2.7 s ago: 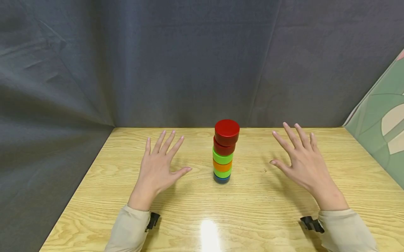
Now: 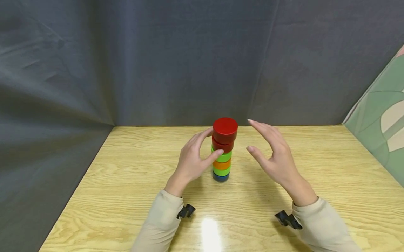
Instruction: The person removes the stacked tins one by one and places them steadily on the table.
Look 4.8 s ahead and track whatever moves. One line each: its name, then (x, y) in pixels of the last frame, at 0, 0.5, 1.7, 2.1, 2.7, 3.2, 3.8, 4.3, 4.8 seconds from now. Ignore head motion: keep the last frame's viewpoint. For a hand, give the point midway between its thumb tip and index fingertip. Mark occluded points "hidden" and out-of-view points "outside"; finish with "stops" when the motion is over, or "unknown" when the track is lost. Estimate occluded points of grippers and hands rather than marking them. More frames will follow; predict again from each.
red round tin: (225, 130) (225, 130) (226, 129) (231, 125) (244, 117) (245, 120) (244, 125) (244, 130) (243, 135)
right hand: (252, 135) (245, 131) (234, 130) (239, 125) (252, 118) (252, 120) (251, 124) (250, 129) (249, 134)

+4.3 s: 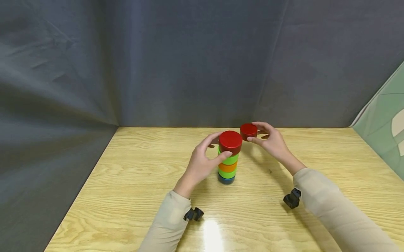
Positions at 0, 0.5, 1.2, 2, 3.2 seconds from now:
red round tin: (249, 132) (248, 137) (247, 143) stops
right hand: (255, 131) (254, 136) (252, 143) (255, 142) (258, 137)

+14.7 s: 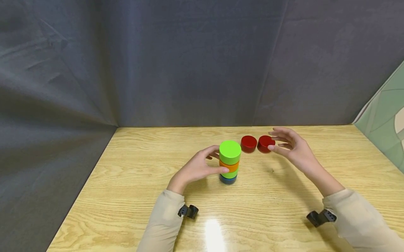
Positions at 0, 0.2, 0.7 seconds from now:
right hand: (275, 138) (273, 140) (268, 142)

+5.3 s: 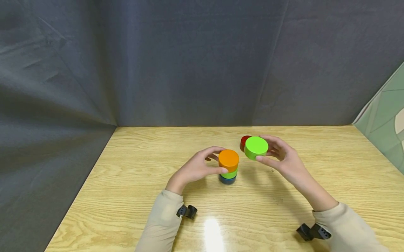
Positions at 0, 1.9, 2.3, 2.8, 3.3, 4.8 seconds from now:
lime green round tin: (256, 148) (282, 144) (285, 143) (289, 143) (288, 143) (284, 145)
right hand: (263, 147) (289, 142) (291, 142) (294, 141) (295, 141) (289, 145)

